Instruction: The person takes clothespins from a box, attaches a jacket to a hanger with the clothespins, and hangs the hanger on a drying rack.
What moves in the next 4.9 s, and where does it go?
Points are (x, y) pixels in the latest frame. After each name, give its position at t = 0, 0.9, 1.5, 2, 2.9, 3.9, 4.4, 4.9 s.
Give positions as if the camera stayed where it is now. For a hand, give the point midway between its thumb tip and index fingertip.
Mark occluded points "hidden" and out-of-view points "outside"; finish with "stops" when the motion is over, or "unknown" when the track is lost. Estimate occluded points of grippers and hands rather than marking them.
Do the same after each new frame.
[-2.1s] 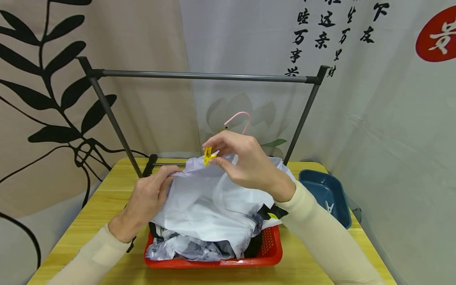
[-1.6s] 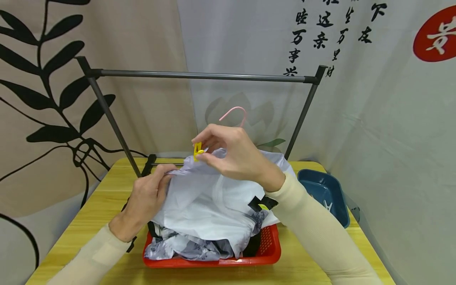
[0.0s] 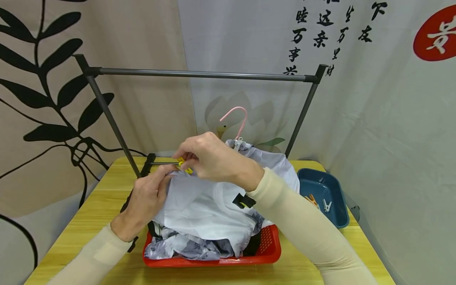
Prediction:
white and lavender jacket: (217, 204) (216, 202) (221, 197) (220, 196) (220, 193) (215, 194) (213, 194) (211, 194)
pink hanger: (244, 122) (235, 119) (232, 118) (228, 117) (221, 114) (207, 116) (196, 115) (194, 116)
yellow clothespin: (185, 165) (177, 164) (175, 164) (171, 164) (166, 162) (157, 162) (149, 162) (146, 163)
left hand: (172, 173) (166, 173) (163, 173) (160, 173) (154, 172) (157, 172) (150, 173) (148, 172)
right hand: (175, 163) (194, 161) (234, 157) (253, 150) (264, 159) (259, 163) (280, 160) (296, 170)

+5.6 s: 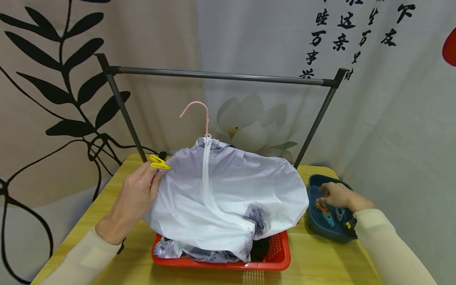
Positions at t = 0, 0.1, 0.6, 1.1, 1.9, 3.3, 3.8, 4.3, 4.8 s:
orange clothespin: (323, 208) (323, 208) (324, 210) (324, 211) (323, 200) (317, 163) (304, 161) (290, 159) (279, 156)
right hand: (313, 197) (313, 198) (313, 204) (313, 205) (315, 195) (310, 158) (300, 158) (288, 162) (278, 157)

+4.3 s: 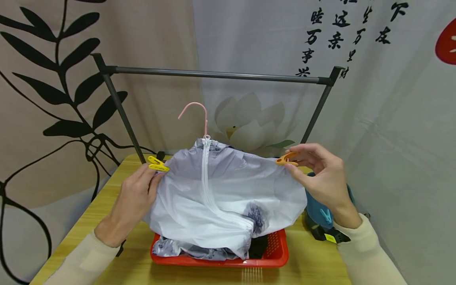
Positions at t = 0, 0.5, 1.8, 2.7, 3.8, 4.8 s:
pink hanger: (206, 120) (207, 120) (215, 122) (214, 122) (214, 123) (219, 126)
orange clothespin: (287, 159) (276, 156) (269, 165) (269, 162) (269, 162) (272, 168)
right hand: (285, 161) (275, 157) (264, 161) (263, 158) (268, 174) (270, 180)

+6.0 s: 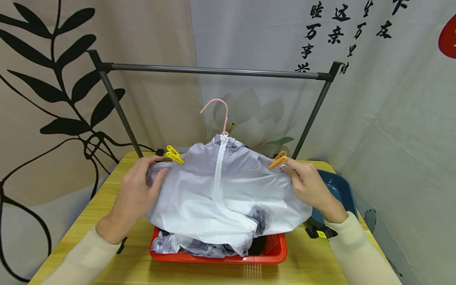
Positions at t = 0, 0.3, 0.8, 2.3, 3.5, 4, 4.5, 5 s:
white and lavender jacket: (227, 194) (229, 193) (232, 189) (231, 186) (229, 182) (229, 180) (231, 177) (237, 177)
pink hanger: (227, 116) (235, 114) (252, 107) (264, 106) (270, 104) (273, 100) (279, 97) (279, 97)
yellow clothespin: (175, 155) (184, 149) (201, 138) (214, 132) (219, 127) (219, 123) (224, 118) (225, 116)
orange clothespin: (279, 160) (284, 159) (295, 158) (303, 157) (306, 156) (307, 155) stops
red laundry basket: (219, 236) (219, 236) (219, 236) (209, 232) (179, 225) stops
left hand: (160, 166) (153, 165) (140, 178) (152, 207) (122, 211) (119, 192) (165, 193) (215, 216)
right hand: (275, 166) (281, 165) (292, 164) (299, 165) (302, 163) stops

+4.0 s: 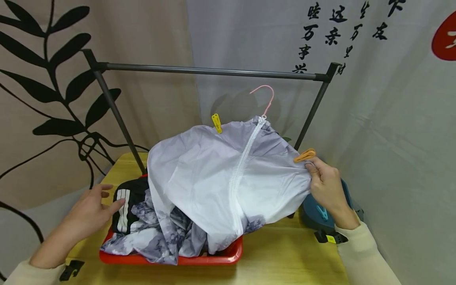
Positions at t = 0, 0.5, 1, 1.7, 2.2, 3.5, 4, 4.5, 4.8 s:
white and lavender jacket: (227, 181) (229, 178) (235, 177) (243, 181) (241, 183) (244, 179) (245, 182) (246, 178) (246, 175)
pink hanger: (271, 101) (276, 97) (277, 97) (271, 103) (264, 110) (271, 103) (266, 109) (268, 107) (273, 104)
yellow clothespin: (217, 123) (222, 118) (223, 117) (219, 125) (216, 133) (220, 125) (217, 133) (218, 129) (221, 126)
left hand: (115, 193) (162, 194) (213, 218) (214, 223) (207, 212) (227, 221) (225, 208) (218, 183) (220, 170)

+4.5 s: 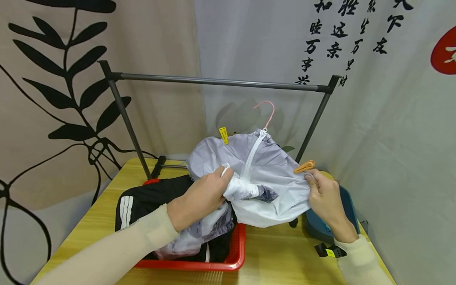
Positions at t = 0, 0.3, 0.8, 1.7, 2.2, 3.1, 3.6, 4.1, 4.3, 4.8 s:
white and lavender jacket: (249, 184) (250, 180) (257, 175) (272, 161) (284, 172) (284, 175) stops
pink hanger: (272, 115) (276, 113) (281, 107) (291, 103) (291, 112) (302, 102) (304, 101) (305, 103) (302, 105) (301, 107)
yellow clothespin: (224, 135) (227, 132) (231, 128) (239, 117) (250, 131) (258, 121) (257, 117) (258, 121) (256, 124) (254, 124)
orange clothespin: (305, 167) (308, 166) (312, 164) (324, 158) (330, 158) (331, 157) (332, 157) (333, 160) (331, 162) (330, 163)
left hand: (223, 187) (225, 175) (229, 156) (253, 137) (272, 160) (247, 177) (242, 208) (241, 166) (235, 167) (199, 156)
right hand: (301, 174) (304, 174) (308, 172) (317, 167) (325, 169) (328, 166) (329, 167) (331, 170) (329, 171) (328, 173)

